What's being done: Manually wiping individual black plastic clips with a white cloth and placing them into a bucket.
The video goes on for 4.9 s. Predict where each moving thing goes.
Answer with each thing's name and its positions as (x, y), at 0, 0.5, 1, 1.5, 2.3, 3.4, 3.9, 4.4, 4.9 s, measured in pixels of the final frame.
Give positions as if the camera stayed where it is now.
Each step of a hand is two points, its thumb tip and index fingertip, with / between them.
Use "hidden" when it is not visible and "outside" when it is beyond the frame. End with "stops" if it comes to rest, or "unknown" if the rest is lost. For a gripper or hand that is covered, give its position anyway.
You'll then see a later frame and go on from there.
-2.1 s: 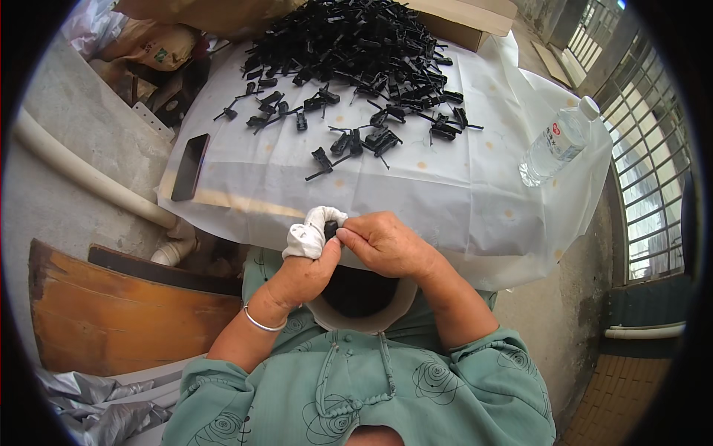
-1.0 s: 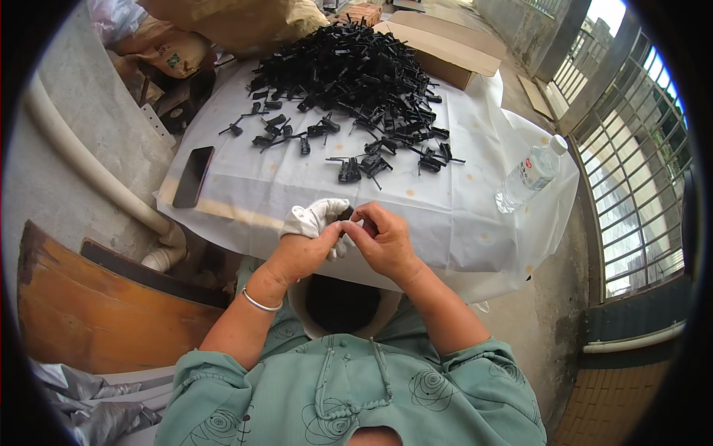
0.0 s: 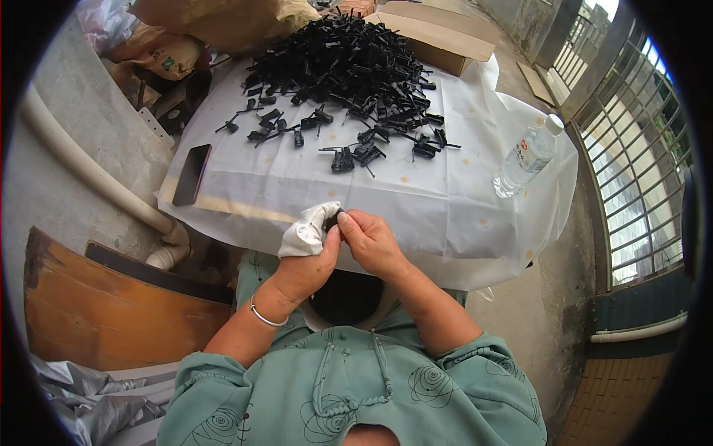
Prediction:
small trimming knife: hidden (368, 227) (367, 233) hidden hidden (449, 188) (421, 207) (429, 203) (405, 217)
black plastic clip: (333, 220) (338, 228) (341, 234) (343, 227) (346, 243) hidden hidden hidden hidden
bunch of black plastic clips: hidden hidden hidden hidden hidden (380, 140) (382, 167) (398, 156) (396, 147)
left hand: (337, 228)/(335, 209) (339, 236)/(347, 215) (346, 245)/(356, 226) (345, 240)/(351, 217) (348, 257)/(353, 236) (386, 133)/(390, 121) (378, 195)/(392, 187) (383, 155)/(398, 142) (363, 215)/(371, 209)
right hand: (340, 217)/(336, 231) (350, 232)/(353, 229) (348, 232)/(357, 237) (347, 231)/(354, 242) (346, 245)/(348, 255) (442, 190)/(448, 177) (415, 209)/(417, 196) (411, 196)/(416, 185) (390, 209)/(392, 198)

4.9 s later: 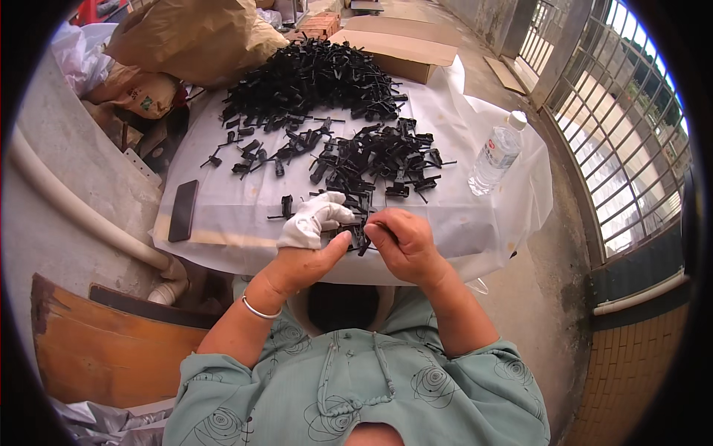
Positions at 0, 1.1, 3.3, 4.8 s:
small trimming knife: (384, 230) hidden (359, 257) (364, 245)
left hand: (347, 233)/(353, 227) (346, 270)/(347, 246) (354, 244)/(351, 230) (347, 251)/(357, 235)
right hand: (370, 225)/(371, 215) (347, 262)/(350, 275) (369, 265)/(367, 261) (351, 252)/(356, 241)

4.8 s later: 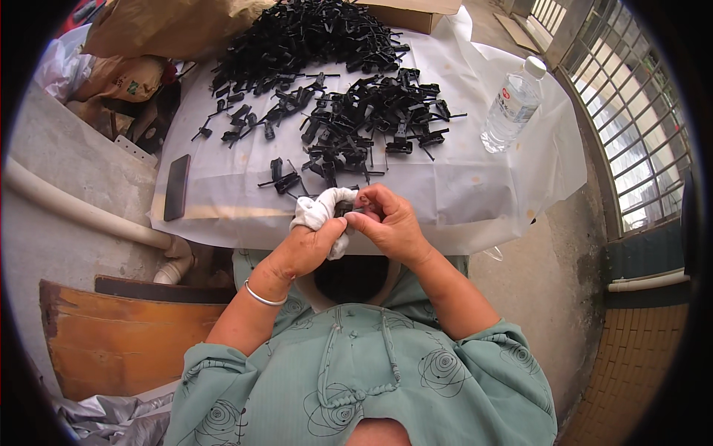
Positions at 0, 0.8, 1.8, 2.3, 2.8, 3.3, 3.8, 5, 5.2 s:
small trimming knife: (362, 210) (382, 225) (370, 226) (360, 236) (350, 246) (341, 255) hidden (337, 245) (336, 260)
black plastic clip: hidden hidden (340, 237) (337, 235) (330, 247) (313, 250) (317, 254) hidden hidden
black plastic clip: (297, 216) (297, 216) (297, 216) (297, 216) (297, 216) (297, 216) (297, 216) (314, 239) (311, 237)
left hand: (343, 218)/(354, 198) (345, 258)/(352, 240) (349, 247)/(352, 223) (341, 243)/(341, 221) (330, 253)/(330, 232) (316, 258)/(319, 232) (320, 264)/(325, 244) (314, 244)/(306, 232) (317, 243)/(311, 223)
right hand: (348, 218)/(354, 206) (368, 222)/(369, 222) (347, 232)/(358, 228) (343, 234)/(350, 244) (337, 245)/(346, 259) (335, 260)/(333, 253) (325, 260)/(335, 265) (328, 251)/(335, 260) (321, 266)/(333, 267)

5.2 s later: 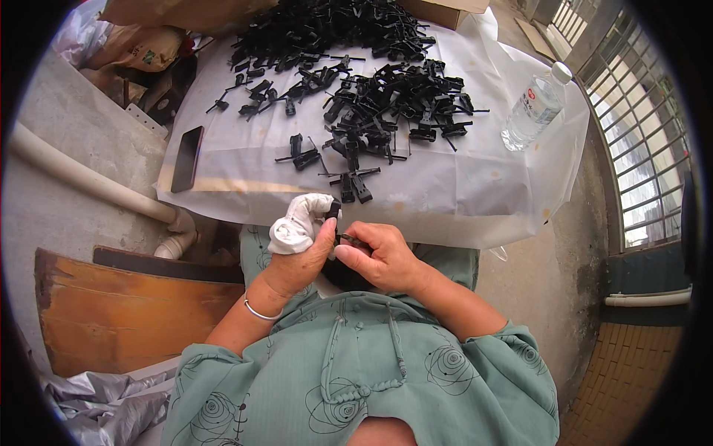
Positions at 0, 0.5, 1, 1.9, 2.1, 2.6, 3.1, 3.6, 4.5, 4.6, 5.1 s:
small trimming knife: (353, 241) hidden hidden (369, 232) (347, 236) (386, 216) (368, 227) (368, 225) (368, 221) (368, 227) hidden
black plastic clip: (333, 213) (343, 223) (340, 230) (343, 232) (338, 227) hidden hidden hidden hidden hidden hidden
black plastic clip: (346, 188) (346, 188) (346, 188) (346, 188) (346, 188) (346, 188) (333, 170) (351, 215) (339, 204) (335, 205) (341, 220)
left hand: (335, 222)/(330, 202) (341, 235)/(342, 217) (344, 240)/(343, 216) (343, 246)/(354, 224) (343, 241)/(351, 222) (337, 209)/(347, 188) (335, 185)/(329, 161) (348, 228)/(351, 206) (345, 218)/(342, 194) (340, 214)/(339, 190) (348, 232)/(355, 213)
right hand: (338, 246)/(349, 248) (349, 228)/(362, 236) (346, 226)/(347, 241) (350, 234)/(360, 238) (352, 232)/(358, 241) (370, 217)/(382, 222) (352, 225)/(363, 219) (355, 215)/(360, 225) (364, 222)/(365, 222) (362, 228)/(363, 222) (356, 229)/(363, 229)

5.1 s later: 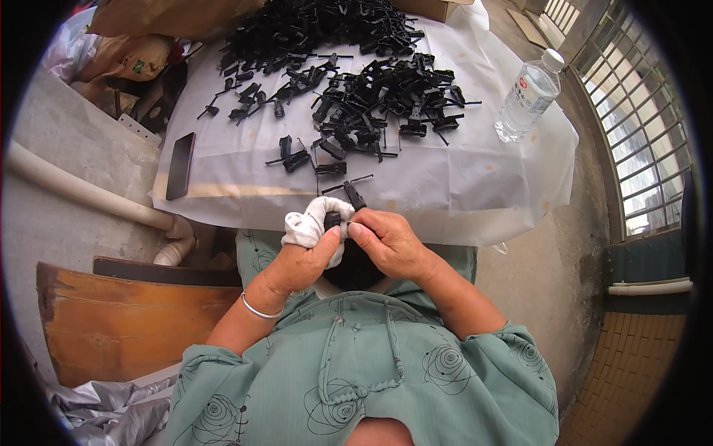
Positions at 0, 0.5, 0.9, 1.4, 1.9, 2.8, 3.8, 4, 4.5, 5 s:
small trimming knife: hidden hidden hidden (366, 212) hidden hidden hidden (351, 218) (356, 215) (360, 213)
black plastic clip: (354, 196) (354, 196) (333, 222) (342, 211) (335, 213) (329, 221) hidden hidden hidden hidden
black plastic clip: (331, 168) (331, 168) (331, 168) (331, 168) (331, 168) (331, 168) (339, 192) (340, 189) (334, 205) (334, 211)
left hand: (340, 232)/(347, 213) (339, 233)/(340, 205) (318, 204)/(332, 206) (342, 228)/(344, 207) (340, 224)/(336, 199) (336, 233)/(343, 214) (333, 201)/(338, 178) (333, 196)/(336, 181) (339, 213)/(338, 193) (340, 217)/(339, 199)
right hand: (348, 229)/(355, 229) (351, 224)/(361, 224) (358, 223)/(350, 205) (346, 213)/(360, 218) (342, 216)/(347, 226) (343, 226)/(351, 231) (348, 205)/(346, 179) (333, 220)/(336, 203) (343, 202)/(354, 214) (341, 210)/(349, 221)

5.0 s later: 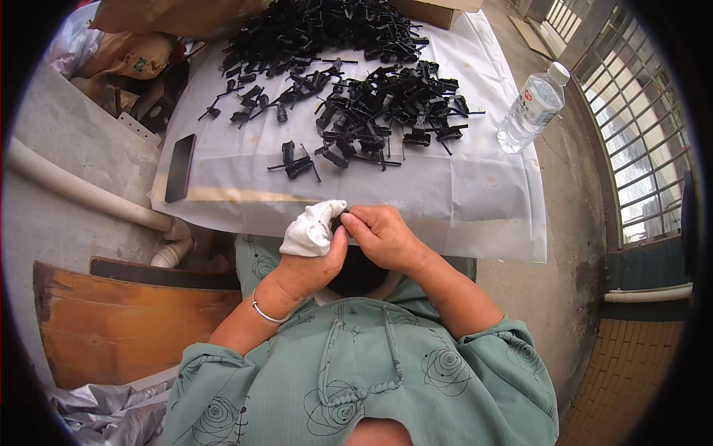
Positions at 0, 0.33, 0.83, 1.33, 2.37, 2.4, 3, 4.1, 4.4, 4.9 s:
small trimming knife: (363, 221) (365, 220) (343, 224) hidden (354, 217) (354, 216) hidden hidden (378, 205) (368, 224)
black plastic clip: (338, 220) (322, 203) (332, 216) hidden hidden hidden hidden hidden hidden hidden
black plastic clip: hidden hidden hidden (390, 169) (345, 209) (345, 207) (341, 215) (338, 221) (347, 231) hidden
black plastic clip: hidden hidden hidden hidden (387, 157) (387, 157) (387, 157) (387, 157) (387, 157) (339, 205)
left hand: (343, 225)/(342, 207) (329, 212)/(330, 191) (335, 225)/(342, 208) (341, 227)/(342, 204) (347, 223)/(349, 202) (347, 222)/(348, 202) (345, 222)/(343, 201) (341, 231)/(345, 214) (347, 232)/(353, 209) (330, 199)/(337, 191)
right hand: (344, 219)/(352, 229) (357, 227)/(358, 221) (346, 222)/(354, 231) (383, 173)/(393, 179) (353, 211)/(364, 219) (353, 213)/(363, 221) (349, 208)/(343, 224) (342, 223)/(349, 234) (367, 207)/(376, 214) (359, 230)/(362, 221)

